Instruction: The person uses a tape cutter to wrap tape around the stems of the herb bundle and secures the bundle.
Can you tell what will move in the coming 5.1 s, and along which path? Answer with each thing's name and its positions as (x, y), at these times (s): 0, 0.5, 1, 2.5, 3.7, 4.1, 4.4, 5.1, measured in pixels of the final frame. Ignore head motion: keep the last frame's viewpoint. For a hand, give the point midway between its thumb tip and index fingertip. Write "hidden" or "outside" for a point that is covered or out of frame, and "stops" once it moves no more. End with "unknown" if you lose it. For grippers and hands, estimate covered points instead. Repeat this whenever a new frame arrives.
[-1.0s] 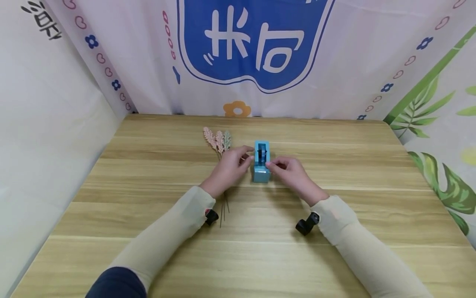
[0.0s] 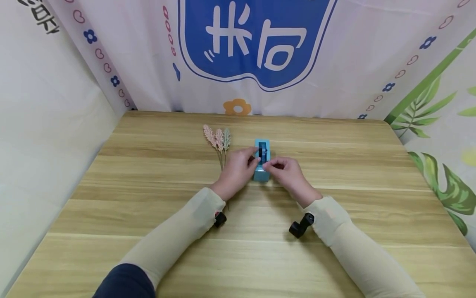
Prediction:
strip of clear tape: (263, 164) (262, 163) (263, 161) (264, 165) (264, 169) (264, 171) (265, 173) (265, 176)
right hand: (257, 166) (256, 165) (258, 161) (256, 168) (257, 176) (257, 179) (257, 182) (258, 187)

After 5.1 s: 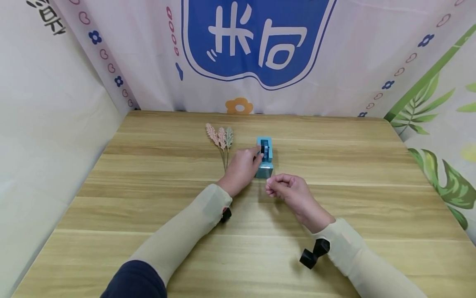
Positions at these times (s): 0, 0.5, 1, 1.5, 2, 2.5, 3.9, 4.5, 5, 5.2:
strip of clear tape: (268, 173) (268, 175) (268, 177) (268, 179) (267, 182) stops
left hand: (256, 150) (257, 150) (257, 150) (256, 150) (256, 150) (256, 150) (220, 169) (219, 175) stops
right hand: (261, 183) (261, 186) (262, 191) (263, 194) (261, 199) (262, 202) stops

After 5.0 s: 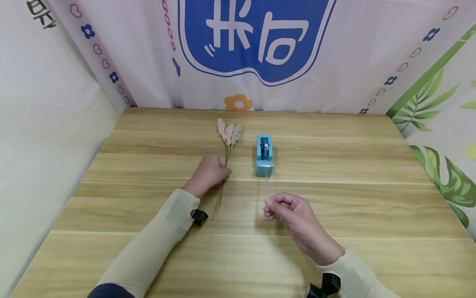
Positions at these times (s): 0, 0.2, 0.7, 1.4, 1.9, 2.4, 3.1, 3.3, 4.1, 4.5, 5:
bundle of pink and green herb sprigs: (228, 150) (226, 145) (235, 132) (241, 131) (242, 136) (229, 146) (213, 169) (213, 174) (233, 189) (246, 189) (264, 186)
left hand: (218, 174) (217, 171) (221, 159) (217, 153) (216, 155) (201, 164) (178, 186) (177, 188) (194, 197) (207, 195) (230, 191)
right hand: (260, 204) (260, 204) (259, 205) (260, 205) (261, 205) (260, 204) (262, 201) (263, 198) (265, 191) stops

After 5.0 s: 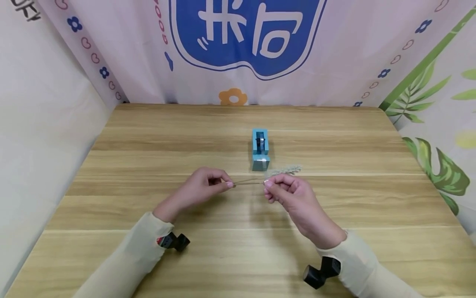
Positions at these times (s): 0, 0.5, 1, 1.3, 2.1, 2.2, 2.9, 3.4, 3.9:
bundle of pink and green herb sprigs: (260, 181) (281, 179) (291, 181) stops
left hand: (226, 186) (243, 185) (252, 185) (253, 185) (255, 185) stops
right hand: (258, 186) (253, 191) (253, 195) (255, 197) (258, 198) (258, 197) (257, 193) stops

